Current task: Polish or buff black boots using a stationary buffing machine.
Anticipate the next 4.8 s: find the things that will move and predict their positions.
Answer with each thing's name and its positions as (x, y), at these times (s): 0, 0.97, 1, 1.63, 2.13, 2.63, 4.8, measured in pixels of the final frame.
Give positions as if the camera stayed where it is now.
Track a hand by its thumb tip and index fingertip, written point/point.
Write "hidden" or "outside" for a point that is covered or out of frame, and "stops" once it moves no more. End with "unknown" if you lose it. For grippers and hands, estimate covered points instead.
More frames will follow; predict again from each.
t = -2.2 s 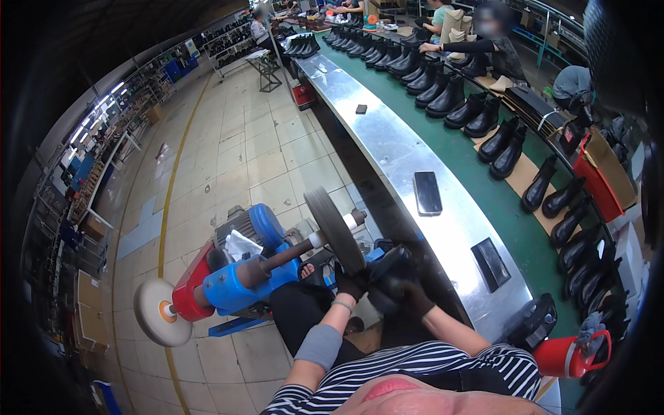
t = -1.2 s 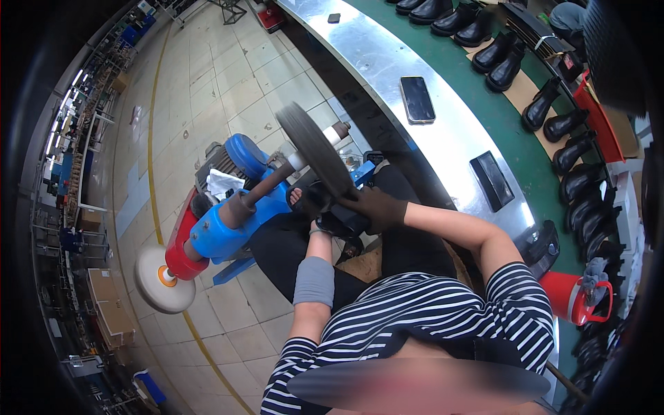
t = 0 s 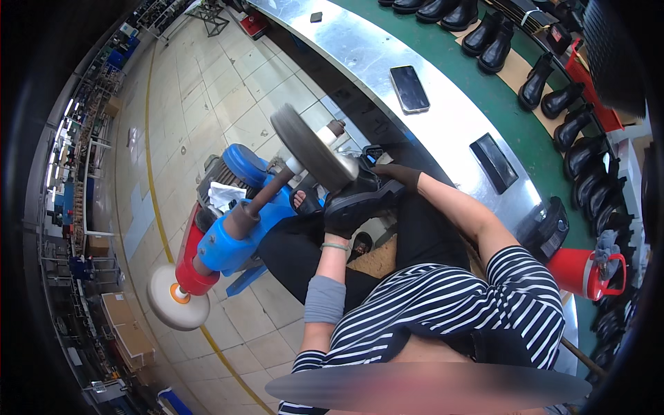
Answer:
black ankle boot: (361, 201) (367, 214) (369, 214) (377, 197) (360, 189) (385, 185) (535, 78)
left hand: (357, 206)/(355, 192) (338, 205)/(341, 196) (339, 206)/(343, 198) (352, 186)/(356, 179) (353, 180)/(361, 170) (355, 180)/(365, 170) (410, 199)/(418, 191)
right hand: (373, 170)/(366, 177) (355, 147)/(341, 162) (354, 147)/(339, 162) (386, 152)/(375, 142) (361, 204)/(359, 160) (414, 194)/(410, 169) (488, 130)/(503, 120)

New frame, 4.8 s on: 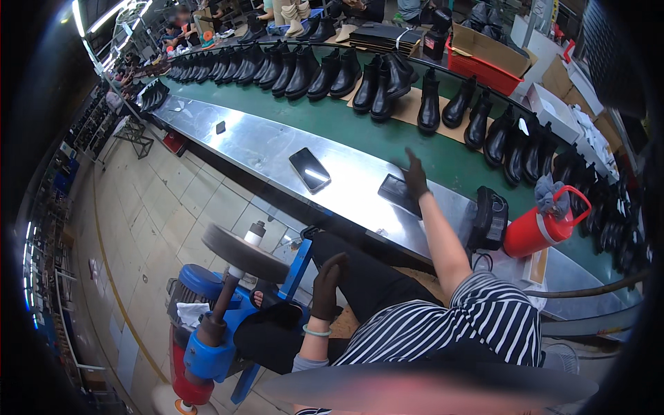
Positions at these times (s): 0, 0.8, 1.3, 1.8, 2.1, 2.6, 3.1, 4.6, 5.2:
black rectangular polishing wax block: (399, 194) (390, 150) (300, 270) (295, 275) (297, 274) (295, 274) (295, 275) (370, 204) (387, 201)
left hand: (330, 269)/(337, 257) (332, 264)/(338, 255) (312, 266)/(315, 257) (312, 270)/(309, 262) (313, 269)/(312, 262) (312, 269)/(312, 263) (311, 270)/(311, 263) (326, 268)/(331, 259) (332, 264)/(338, 261)
right hand: (388, 169)/(399, 152) (394, 166)/(403, 153) (308, 277)/(303, 259) (309, 280)/(304, 265) (307, 281)/(304, 264) (308, 279)/(303, 264) (307, 282)/(303, 265) (374, 218)/(376, 194) (401, 92)/(409, 92)

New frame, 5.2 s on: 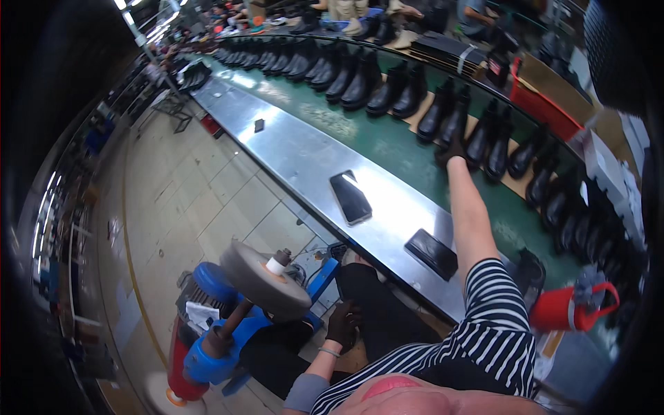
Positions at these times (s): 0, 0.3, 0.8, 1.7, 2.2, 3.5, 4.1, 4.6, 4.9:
black ankle boot: (453, 122) (439, 126) (365, 287) (318, 309) (328, 313) (326, 307) (297, 337) (336, 315) (330, 319)
left hand: (348, 306)/(353, 303) (337, 310)/(343, 307) (315, 301)/(324, 293) (295, 302)/(299, 293) (295, 314)/(305, 308) (280, 300)/(285, 287) (285, 314)/(300, 302) (305, 314)/(306, 305) (297, 318)/(317, 309)
right hand: (442, 134)/(449, 134) (424, 152)/(434, 143) (349, 251)/(344, 247) (311, 268)/(292, 285) (317, 270)/(301, 291) (335, 309)/(325, 310) (325, 341)/(290, 324) (365, 339)/(342, 310) (359, 290)/(351, 293)

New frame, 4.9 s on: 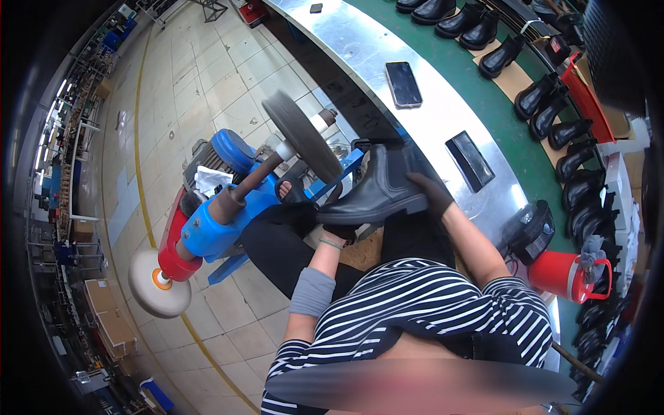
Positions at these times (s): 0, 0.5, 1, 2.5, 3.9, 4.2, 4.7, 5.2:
black ankle boot: (376, 193) (345, 194) (359, 203) (388, 190) (376, 190) (374, 184) (538, 85) (523, 94)
left hand: (339, 186)/(362, 181) (344, 194)/(337, 178) (328, 189)/(334, 180) (341, 162)/(352, 152) (321, 172)/(336, 163) (307, 187)/(331, 163) (390, 190)/(397, 172) (337, 197)/(343, 196)
right hand: (413, 173)/(402, 175) (360, 160)/(356, 171) (354, 138)/(338, 153) (348, 202)/(339, 172) (398, 193)/(410, 167) (393, 202)/(413, 167) (532, 109)/(522, 100) (459, 87)/(468, 91)

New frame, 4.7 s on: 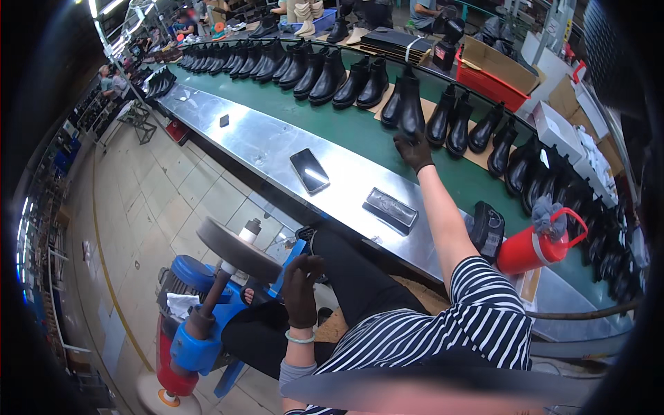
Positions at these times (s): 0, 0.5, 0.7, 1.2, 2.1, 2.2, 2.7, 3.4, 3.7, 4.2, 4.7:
black ankle boot: (411, 106) (405, 121) stops
black ankle boot: (393, 104) (393, 104) (388, 97) (367, 90) (293, 291) (299, 291) (287, 293) (281, 294) (290, 291) (293, 295) (284, 283)
left hand: (298, 274)/(302, 256) (279, 292)/(285, 289) (293, 286)/(300, 287) (299, 284)/(305, 284) (272, 275)/(269, 270) (272, 274)/(269, 270) (278, 277)/(269, 275) (266, 280)/(276, 271) (274, 275)/(280, 268) (271, 280)/(281, 272) (269, 274)/(269, 262)
right hand: (413, 132)/(402, 128) (348, 150)/(359, 148) (370, 122)/(379, 114) (379, 110)/(378, 105) (272, 249)/(268, 268) (275, 249)/(272, 268) (267, 247)/(261, 261) (269, 248)/(265, 262) (286, 246)/(279, 264) (293, 279)/(282, 275) (311, 277)/(301, 275)

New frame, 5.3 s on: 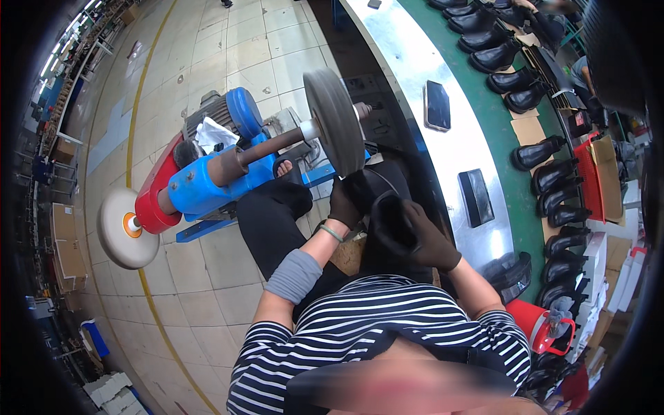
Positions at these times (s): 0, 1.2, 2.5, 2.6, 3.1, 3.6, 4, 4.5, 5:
black ankle boot: (382, 207) (369, 202) (365, 200) (360, 201) (367, 200) (390, 195) (379, 185) (372, 184) (361, 180)
left hand: (340, 174)/(357, 170) (347, 198)/(360, 199) (339, 182)/(346, 179) (337, 183)/(342, 178) (359, 203)/(360, 195) (365, 173)/(368, 176) (343, 191)/(346, 183) (342, 160)/(359, 155) (319, 162)/(339, 154)
right hand: (398, 246)/(397, 204) (398, 191)/(401, 178) (360, 137)/(344, 142) (356, 137)/(340, 142) (369, 138)/(351, 146) (388, 153)/(383, 146) (373, 188)/(384, 146) (371, 205)/(373, 168) (387, 168)/(375, 154)

